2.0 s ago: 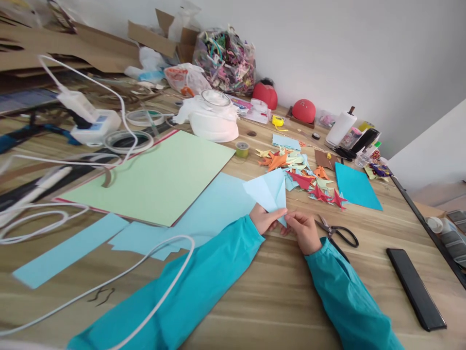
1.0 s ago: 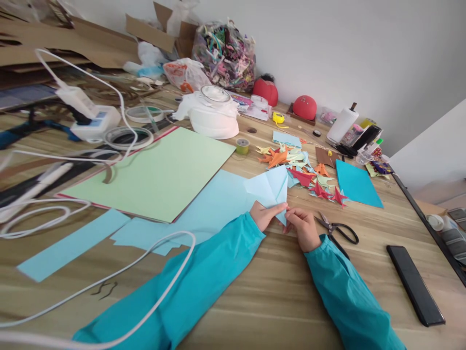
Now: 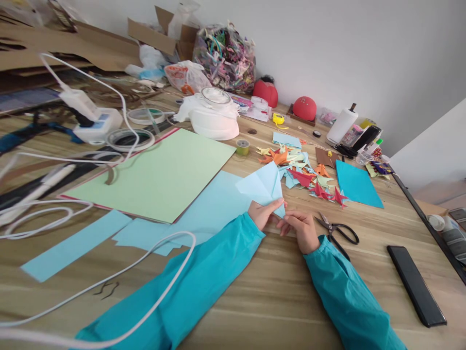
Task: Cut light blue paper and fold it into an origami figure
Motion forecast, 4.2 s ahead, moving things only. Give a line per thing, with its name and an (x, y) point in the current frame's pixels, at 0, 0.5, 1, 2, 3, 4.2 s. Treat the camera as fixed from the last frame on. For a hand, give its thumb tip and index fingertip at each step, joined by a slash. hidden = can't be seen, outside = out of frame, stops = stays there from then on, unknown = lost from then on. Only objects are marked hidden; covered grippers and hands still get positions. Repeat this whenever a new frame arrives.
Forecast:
folded light blue origami paper: (264, 185) (261, 184) (279, 184) (277, 188) (285, 189) (280, 185)
left hand: (284, 198)/(284, 203) (282, 196)/(283, 203) (290, 209)/(285, 209) (261, 179)/(260, 192) (288, 206)/(280, 215) (288, 211)/(282, 212)

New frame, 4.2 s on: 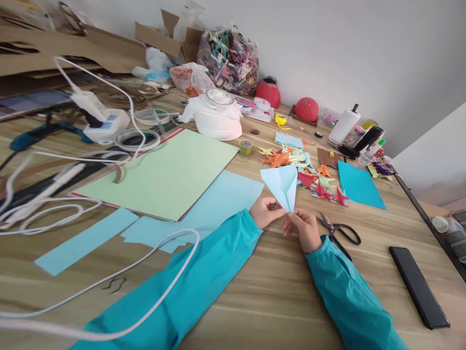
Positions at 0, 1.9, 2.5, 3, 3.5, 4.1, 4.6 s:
folded light blue origami paper: (282, 185) (280, 229) (278, 248) (278, 236) (277, 229) (273, 257) (272, 258)
left hand: (290, 211)/(285, 212) (289, 201)/(287, 207) (293, 212)/(281, 216) (282, 197)/(275, 203) (279, 192)/(270, 198) (296, 221)/(285, 225) (291, 218)/(287, 229)
right hand: (287, 213)/(287, 221) (300, 212)/(298, 215) (287, 216)/(289, 224) (289, 221)/(292, 226) (300, 216)/(301, 226) (290, 213)/(292, 218) (288, 212)/(291, 221)

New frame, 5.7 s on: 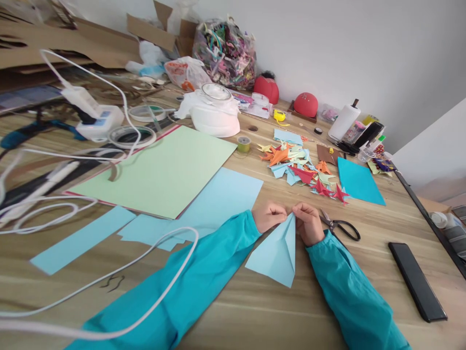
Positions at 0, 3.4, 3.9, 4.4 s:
folded light blue origami paper: (277, 253) (284, 235) (281, 241) (283, 239)
right hand: (292, 208)/(295, 214) (290, 212)/(291, 213) (296, 206)/(296, 208) (303, 199)/(298, 202)

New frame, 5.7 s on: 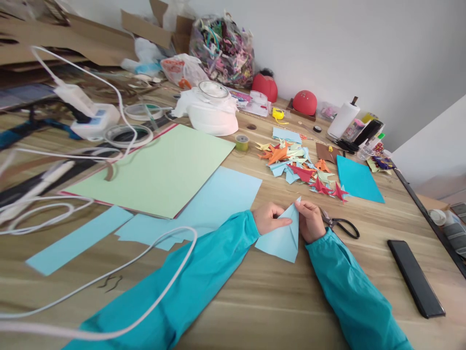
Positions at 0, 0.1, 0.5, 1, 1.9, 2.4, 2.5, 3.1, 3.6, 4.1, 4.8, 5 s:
folded light blue origami paper: (282, 237) (285, 235) (290, 229) (287, 242) (289, 244) (289, 240) (290, 238) (293, 228) (287, 233) (281, 245) (282, 239) (281, 235)
left hand: (292, 221)/(287, 228) (293, 221)/(286, 228) (291, 216)/(281, 227) (288, 212)/(280, 223) (288, 219)/(278, 228) (289, 222)/(277, 230) (289, 222)/(276, 230) (280, 221)/(271, 229) (292, 212)/(286, 218) (291, 205)/(284, 211) (285, 198)/(280, 206) (282, 195)/(279, 200)
right hand: (295, 202)/(296, 206) (297, 200)/(298, 205) (305, 195)/(304, 202) (288, 208)/(290, 210) (293, 205)/(295, 207) (299, 201)/(299, 204) (301, 199)/(301, 202) (308, 193)/(306, 197) (291, 205)/(292, 208) (280, 216)/(282, 221) (280, 221)/(282, 224) (280, 220)/(280, 223)

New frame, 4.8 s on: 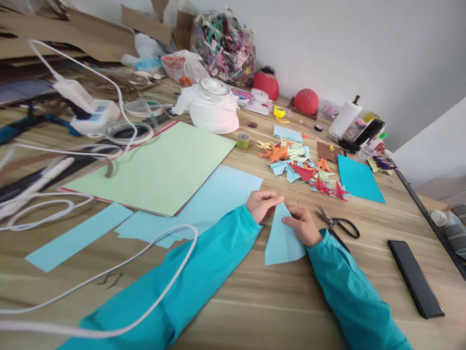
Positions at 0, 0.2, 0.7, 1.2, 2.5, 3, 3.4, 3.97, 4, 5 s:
folded light blue origami paper: (282, 238) (282, 234) (280, 239) (279, 238) (287, 206) (293, 213) (285, 226) (285, 217) stops
left hand: (286, 197)/(281, 205) (283, 193)/(280, 199) (294, 209)/(277, 212) (281, 194)/(277, 207) (286, 197)/(282, 195) (286, 215)/(292, 218) (280, 235)/(278, 238) (277, 225)/(275, 231) stops
right hand: (281, 220)/(282, 223) (280, 219)/(281, 222) (284, 212)/(284, 222) (281, 216)/(289, 229) (318, 193)/(315, 206) (304, 219)/(300, 221) (297, 238)/(290, 239) (294, 228)/(293, 233) (294, 227)/(293, 233) (293, 223)/(296, 234)

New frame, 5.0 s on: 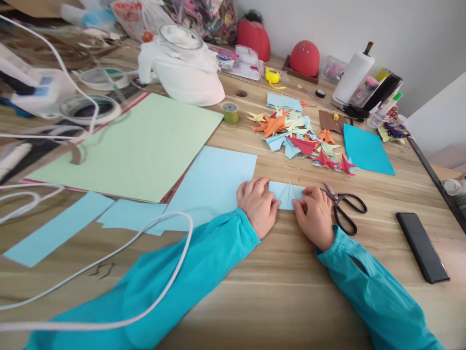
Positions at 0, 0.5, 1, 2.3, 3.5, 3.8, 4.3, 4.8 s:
left hand: (278, 201)/(273, 208) (277, 201)/(274, 208) (277, 201)/(274, 206) (276, 205)/(272, 209) (277, 207)/(288, 203) (280, 210)/(292, 204) (284, 213)/(291, 203) (285, 219)/(291, 202)
right hand: (295, 201)/(298, 212) (294, 201)/(300, 212) (295, 201)/(300, 212) (295, 204)/(300, 212) (294, 204)/(300, 211) (294, 204)/(300, 211) (299, 206)/(300, 205) (296, 216)/(287, 214)

